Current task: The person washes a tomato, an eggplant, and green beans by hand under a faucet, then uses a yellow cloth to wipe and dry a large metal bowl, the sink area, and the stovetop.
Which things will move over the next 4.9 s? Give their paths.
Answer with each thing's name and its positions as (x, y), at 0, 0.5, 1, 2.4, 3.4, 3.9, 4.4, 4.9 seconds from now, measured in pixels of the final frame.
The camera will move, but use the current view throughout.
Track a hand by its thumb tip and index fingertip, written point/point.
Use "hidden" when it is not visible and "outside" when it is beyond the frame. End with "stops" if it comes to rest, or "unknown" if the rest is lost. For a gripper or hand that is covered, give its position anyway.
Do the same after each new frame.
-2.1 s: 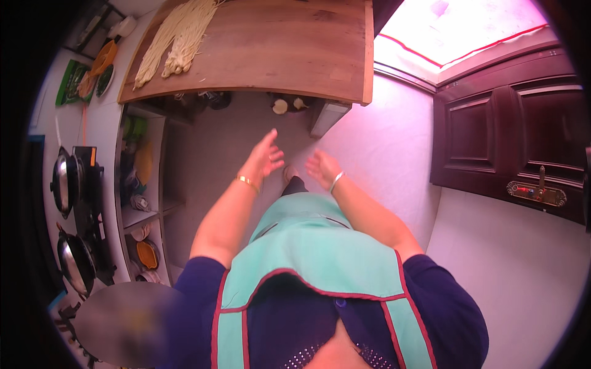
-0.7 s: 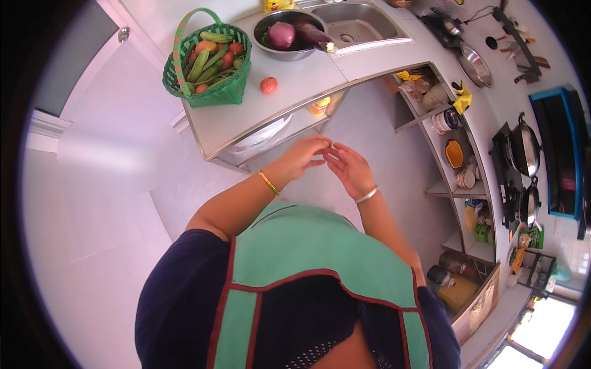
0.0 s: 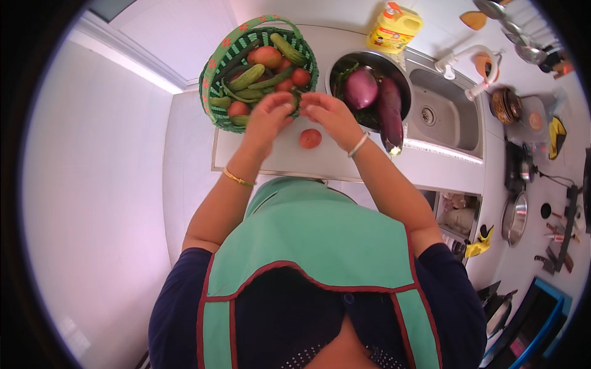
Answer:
round purple eggplant: (361, 89) (361, 89) (361, 89) (361, 85) (247, 77) (245, 69) (245, 69) (250, 66)
long purple eggplant: (391, 113) (391, 113) (391, 113) (391, 113) (391, 113) (391, 114) (345, 90) (296, 59)
left hand: (289, 106)/(290, 96) (259, 110)/(265, 96) (249, 107)/(258, 95) (360, 78)/(342, 79) (241, 89)/(225, 70) (383, 110)/(377, 112) (338, 104)/(338, 100) (260, 80)/(250, 53)
right hand: (309, 108)/(304, 98) (287, 111)/(282, 112) (266, 94)/(266, 88) (359, 97)/(374, 104) (255, 85)/(264, 74) (391, 113)/(405, 108) (376, 120)/(371, 90) (316, 74)/(312, 51)

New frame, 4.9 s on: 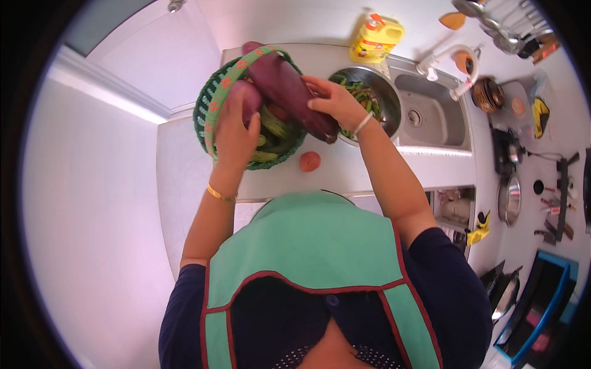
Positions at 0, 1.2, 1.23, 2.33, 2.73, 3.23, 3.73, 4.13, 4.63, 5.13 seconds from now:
round purple eggplant: (243, 101) (240, 105) (238, 106) (230, 111) stops
long purple eggplant: (289, 90) (288, 105) (286, 104) (282, 92) stops
large bunch of green peppers: (360, 97) (360, 97) (360, 97) (349, 110) (348, 113) (354, 109) (346, 117) (358, 104) (368, 54) (248, 112)
left hand: (256, 115)/(242, 89) (257, 118)/(234, 88) (254, 118)/(233, 89) (335, 102)/(318, 93) (346, 111)/(335, 106) (340, 99)/(329, 92) (352, 111)/(337, 106) (368, 102)/(358, 93) (379, 72)/(361, 44) (258, 119)/(243, 101)
right hand: (310, 104)/(302, 79) (296, 118)/(303, 92) (292, 116)/(299, 90) (362, 112)/(372, 108) (350, 111)/(353, 107) (372, 96)/(372, 94) (352, 108)/(349, 106) (366, 98)/(356, 96) (392, 63)/(374, 47) (266, 108)/(256, 91)

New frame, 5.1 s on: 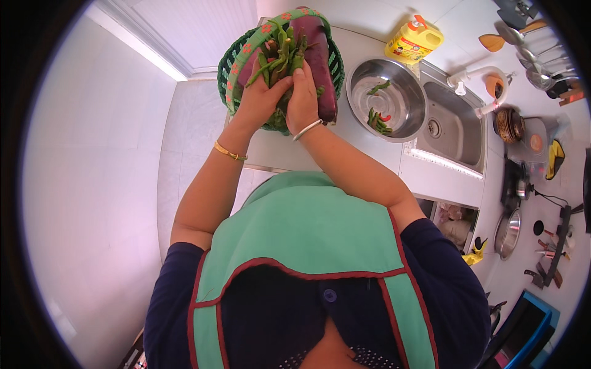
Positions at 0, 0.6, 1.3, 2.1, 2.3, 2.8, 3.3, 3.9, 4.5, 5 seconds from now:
long purple eggplant: (316, 65) (316, 65) (323, 61) (379, 82) (373, 85) (316, 87) (395, 105) (435, 151) (398, 165) (390, 161)
large bunch of green peppers: (280, 69) (293, 62) (285, 67) (316, 62) (319, 68) stops
small bunch of green and red peppers: (379, 120) (379, 120) (379, 120) (379, 120) (379, 120) (379, 120) (379, 120) (379, 120) (375, 127) (373, 133)
left hand: (288, 78)/(277, 58) (302, 67)/(290, 50) (301, 66)/(286, 47) (329, 49)/(307, 41) (324, 56)/(308, 50) (298, 45)/(307, 48) (398, 84)/(388, 81) (432, 136)/(427, 132) (397, 131)/(400, 128) (371, 124)/(357, 116)
right hand: (300, 69)/(293, 53) (311, 60)/(307, 46) (323, 60)/(333, 45) (376, 92)/(393, 65) (372, 94)/(390, 66) (371, 80)/(367, 75) (408, 90)/(396, 92) (438, 146)/(434, 144) (413, 166)/(414, 172) (380, 99)/(377, 96)

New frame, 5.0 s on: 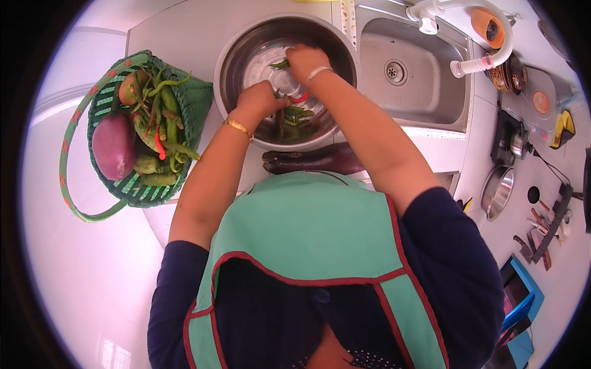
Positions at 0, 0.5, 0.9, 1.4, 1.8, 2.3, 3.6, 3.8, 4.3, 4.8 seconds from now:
long purple eggplant: (314, 160) (314, 160) (314, 160) (314, 160) (314, 160) hidden (340, 163) (343, 157) (219, 158) (135, 133)
small bunch of green and red peppers: (294, 114) (289, 104) (289, 97) (289, 86) (295, 69) (144, 116) (141, 127) (141, 127) (141, 127) hidden
left hand: (286, 105)/(268, 97) (275, 101)/(269, 94) (275, 107)/(268, 100) (287, 101)/(277, 100) (289, 84)/(283, 83) (141, 151)/(132, 136) (305, 169)/(310, 153) (313, 174)/(319, 151) (240, 201)/(213, 159) (149, 152)/(134, 134)
right hand: (296, 63)/(293, 59) (308, 98)/(304, 97) (306, 99)/(306, 94) (297, 95)/(293, 87) (295, 87)/(287, 74) (162, 129)/(157, 105) (322, 181)/(321, 181) (331, 172)/(329, 164) (219, 165)/(238, 120) (174, 122)/(181, 101)

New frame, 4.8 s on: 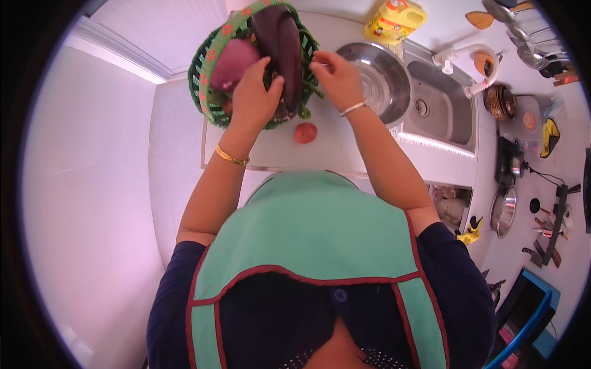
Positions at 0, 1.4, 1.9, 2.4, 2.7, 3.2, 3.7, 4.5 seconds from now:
green woven basket: (252, 69) (250, 69) (298, 159) (418, 259) (411, 234) (396, 182) (395, 179) (394, 173)
long purple eggplant: (280, 55) (276, 25) (276, 25) (276, 25) (276, 25) hidden hidden hidden
large steel bowl: (368, 86) (368, 86) (368, 86) (368, 86) (368, 86) (368, 86) (368, 86) (358, 78)
left hand: (280, 76)/(269, 60) (225, 47)/(215, 39) (300, 153)/(289, 147) (428, 262)/(427, 259) (418, 237)/(418, 230) (400, 173)/(402, 166) (399, 191)/(399, 186) (346, 106)/(346, 103)
right hand: (313, 65)/(317, 58) (243, 29)/(235, 30) (336, 171)/(312, 158) (444, 278)/(444, 269) (432, 237)/(431, 234) (403, 172)/(403, 170) (410, 178)/(406, 175) (466, 178)/(460, 169)

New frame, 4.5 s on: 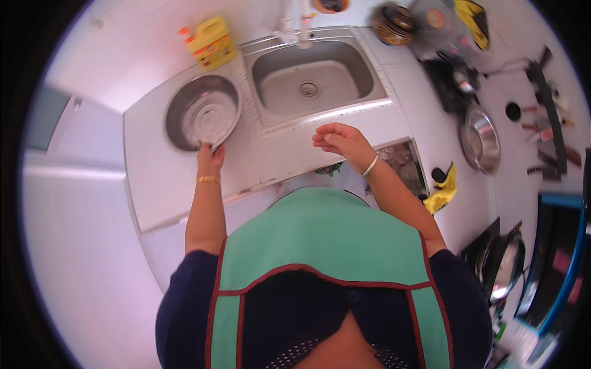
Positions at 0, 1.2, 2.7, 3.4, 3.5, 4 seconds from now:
large steel bowl: (203, 113) (390, 103) (300, 83) stops
yellow and black cloth: (441, 189) (441, 189) (442, 185) (379, 90) (348, 82) (329, 70)
left hand: (210, 141)/(212, 138) (359, 120)/(360, 123) (430, 180)/(434, 167) (363, 94)/(362, 88) (327, 91)/(326, 85) (274, 45)/(269, 42)
right hand: (330, 136)/(320, 131) (400, 119)/(393, 114) (440, 183)/(445, 180) (399, 89)/(393, 86) (369, 75)/(363, 71) (339, 69)/(334, 68)

